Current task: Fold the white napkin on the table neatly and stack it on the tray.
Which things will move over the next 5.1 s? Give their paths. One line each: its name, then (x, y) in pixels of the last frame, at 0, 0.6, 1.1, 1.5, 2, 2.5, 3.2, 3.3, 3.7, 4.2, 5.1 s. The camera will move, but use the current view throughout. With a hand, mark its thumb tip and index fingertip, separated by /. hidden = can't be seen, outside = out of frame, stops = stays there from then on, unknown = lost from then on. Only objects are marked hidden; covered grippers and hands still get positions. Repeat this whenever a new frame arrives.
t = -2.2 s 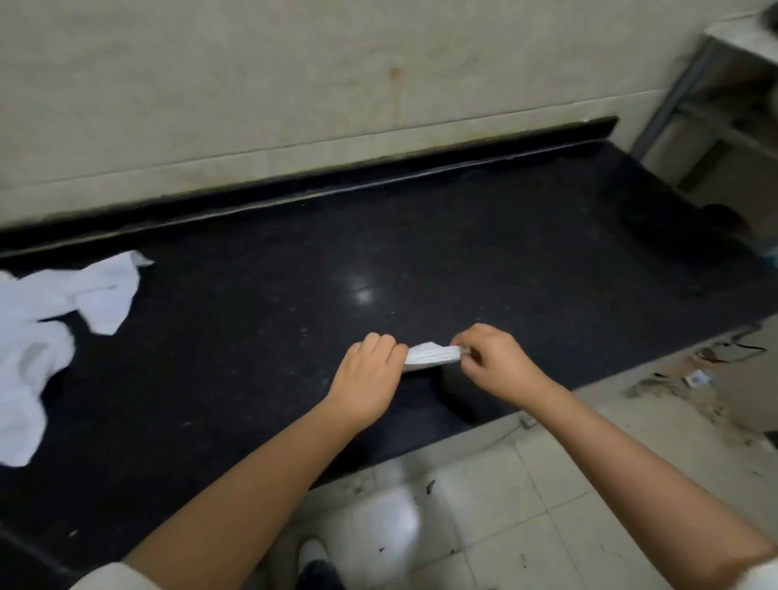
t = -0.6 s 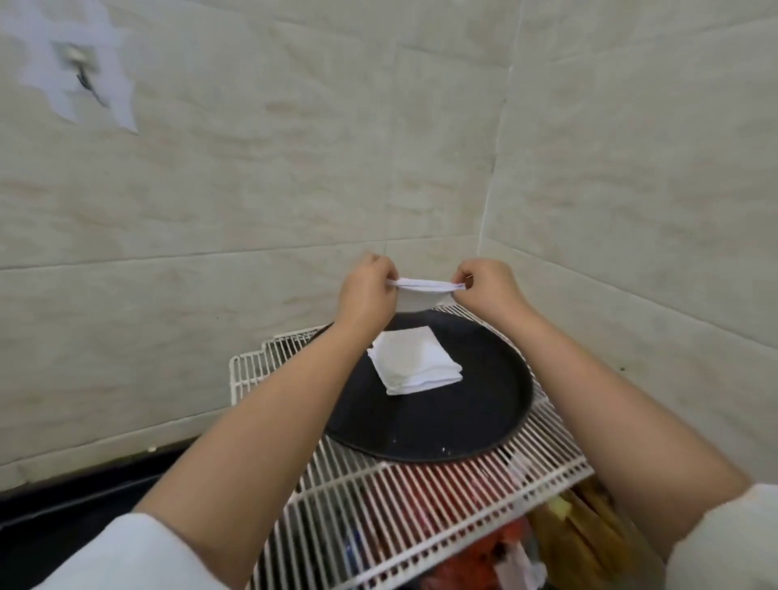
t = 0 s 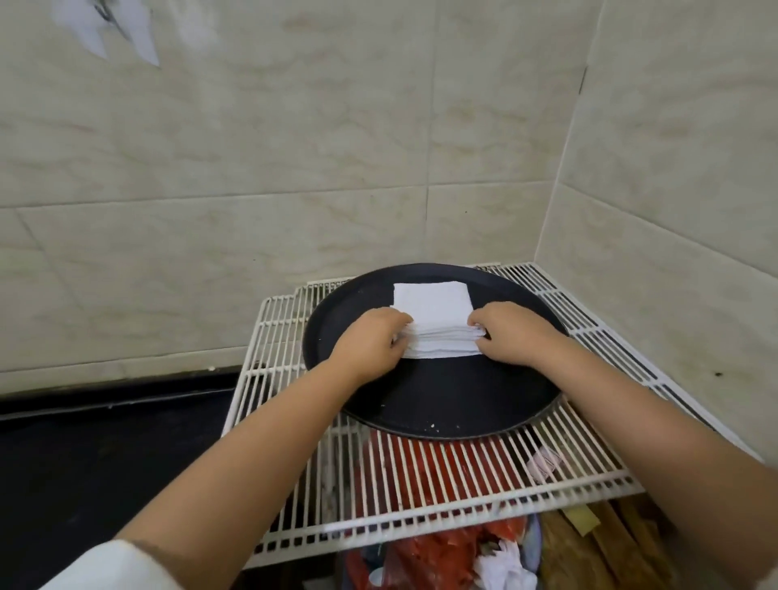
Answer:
left hand: (404, 332)/(408, 313) outside unknown
right hand: (483, 338)/(480, 335) outside unknown

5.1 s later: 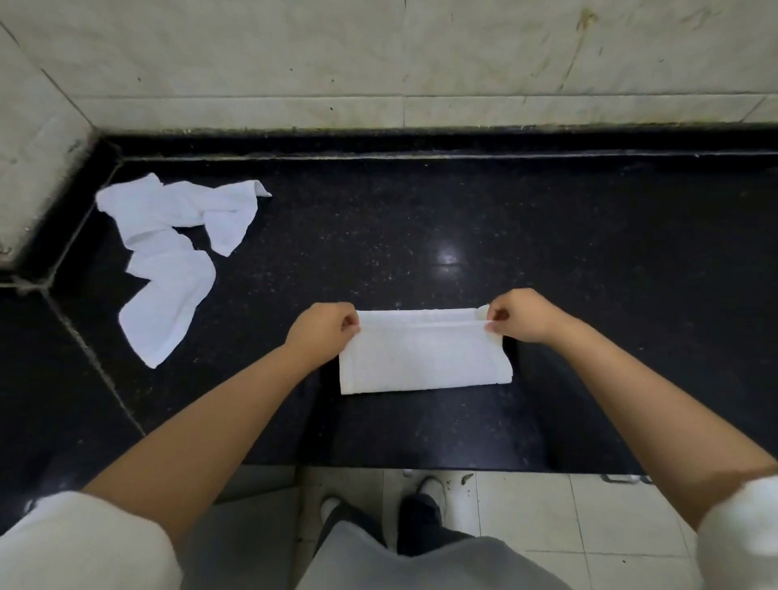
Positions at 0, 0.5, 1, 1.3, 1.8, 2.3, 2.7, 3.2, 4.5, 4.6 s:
white napkin: (423, 353) (425, 348) (429, 337) (427, 254) (429, 321) (430, 322) (385, 301) (377, 319) outside outside
left hand: (355, 321)/(355, 322) (361, 310)/(361, 308) (348, 321)/(352, 311) (337, 297)/(342, 299) (399, 314)/(398, 294) (420, 321)/(409, 286) (332, 301)/(329, 286) (331, 337)/(338, 340) outside outside
right hand: (489, 322)/(491, 329) (487, 304)/(480, 302) (489, 284)/(486, 286) (521, 273)/(512, 278) (496, 328)/(513, 333) (497, 333)/(502, 339) (388, 321)/(387, 313) (388, 360)/(380, 346) outside outside

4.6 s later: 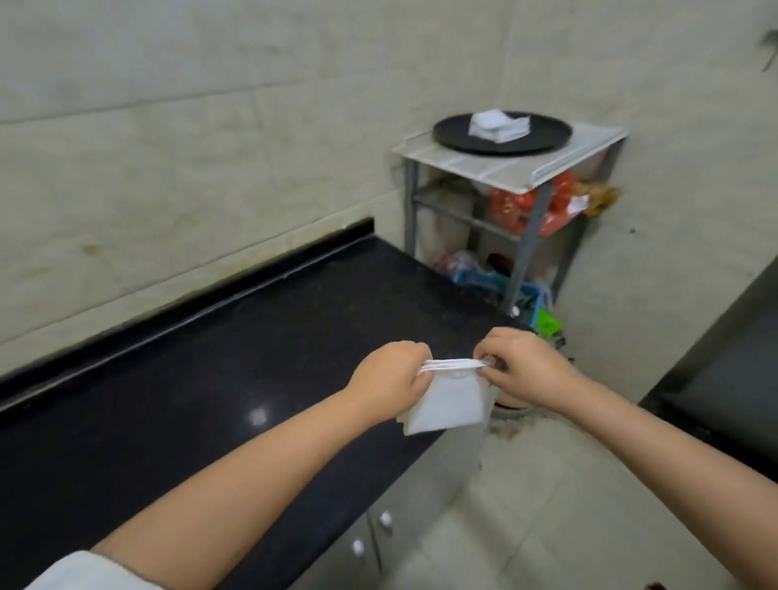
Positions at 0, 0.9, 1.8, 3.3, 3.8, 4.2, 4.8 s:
white napkin: (447, 395) (526, 96) (508, 110) hidden hidden hidden hidden
left hand: (428, 365)/(422, 365) (507, 72)/(503, 75) (501, 119)/(488, 111) unknown
right hand: (476, 367)/(473, 363) (549, 77)/(550, 70) (524, 115)/(513, 112) unknown

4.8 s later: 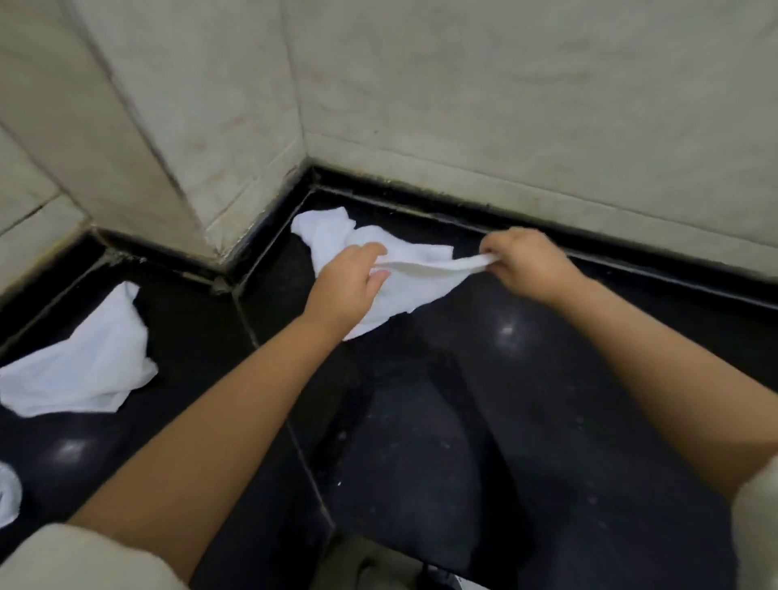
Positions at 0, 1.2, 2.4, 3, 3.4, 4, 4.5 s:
white napkin: (407, 282) (591, 457) (635, 429) (628, 427) (641, 426) (584, 412) (577, 407)
left hand: (384, 264)/(380, 247) (522, 388)/(515, 388) (553, 451)/(531, 455) (625, 428)/(605, 383) (631, 415)/(605, 373) (500, 425)/(489, 414) (551, 491)/(544, 457)
right hand: (490, 259)/(486, 252) (672, 447)/(660, 444) (701, 489)/(689, 485) (693, 463)/(693, 469) (702, 443)/(706, 442) (587, 472)/(575, 441) (621, 467)/(610, 461)

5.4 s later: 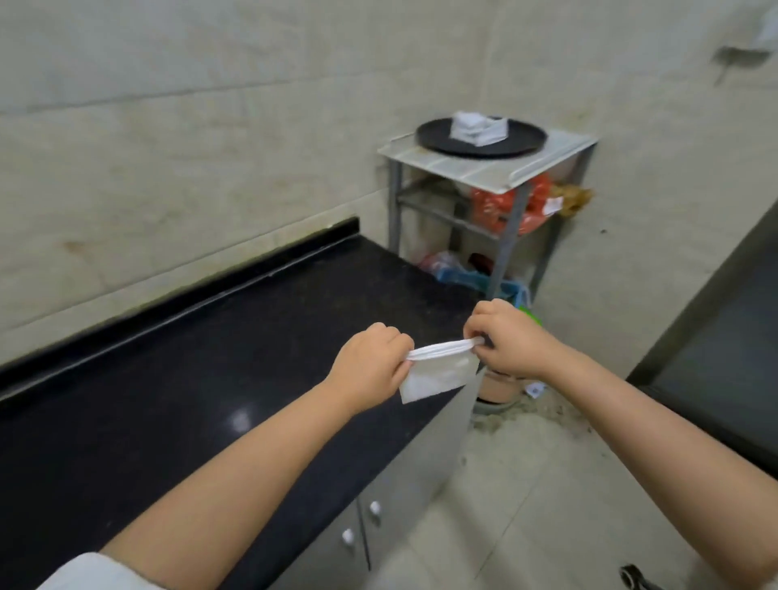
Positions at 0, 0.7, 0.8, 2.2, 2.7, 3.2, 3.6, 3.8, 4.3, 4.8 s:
white napkin: (439, 370) (540, 145) (535, 128) (514, 96) hidden hidden hidden hidden hidden hidden
left hand: (405, 361)/(396, 367) (524, 122)/(518, 121) (520, 100)/(515, 99) (462, 125)/(439, 117) (383, 310)/(315, 318) unknown
right hand: (478, 341)/(468, 344) (576, 119)/(572, 120) (568, 102)/(563, 99) (477, 122)/(460, 110) (382, 256)/(317, 218) outside unknown

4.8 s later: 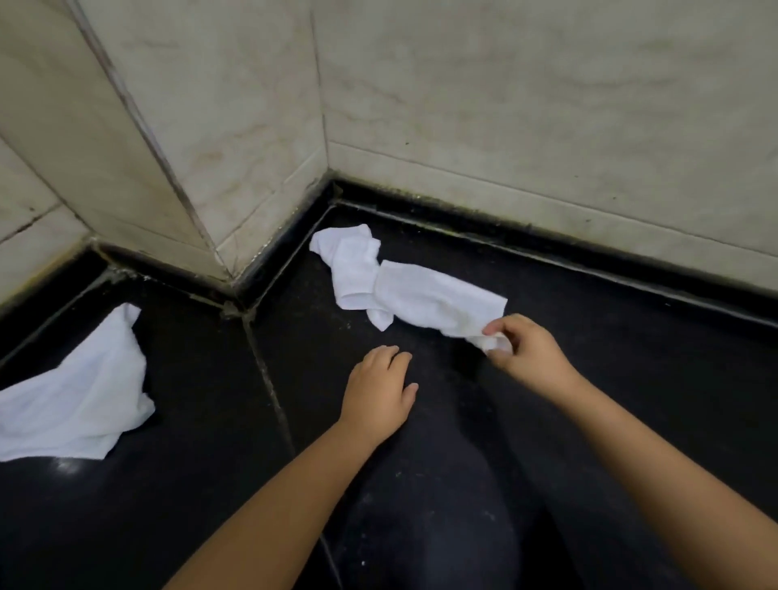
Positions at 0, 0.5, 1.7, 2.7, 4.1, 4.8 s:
white napkin: (440, 303) (585, 435) outside (730, 570) (729, 558) (719, 557)
left hand: (418, 374)/(409, 338) (608, 495)/(604, 499) outside/(775, 352) (655, 483)/(636, 478) (677, 535)/(656, 489) (659, 523)/(629, 464)
right hand: (491, 346)/(479, 333) (679, 524)/(691, 533) outside outside outside outside

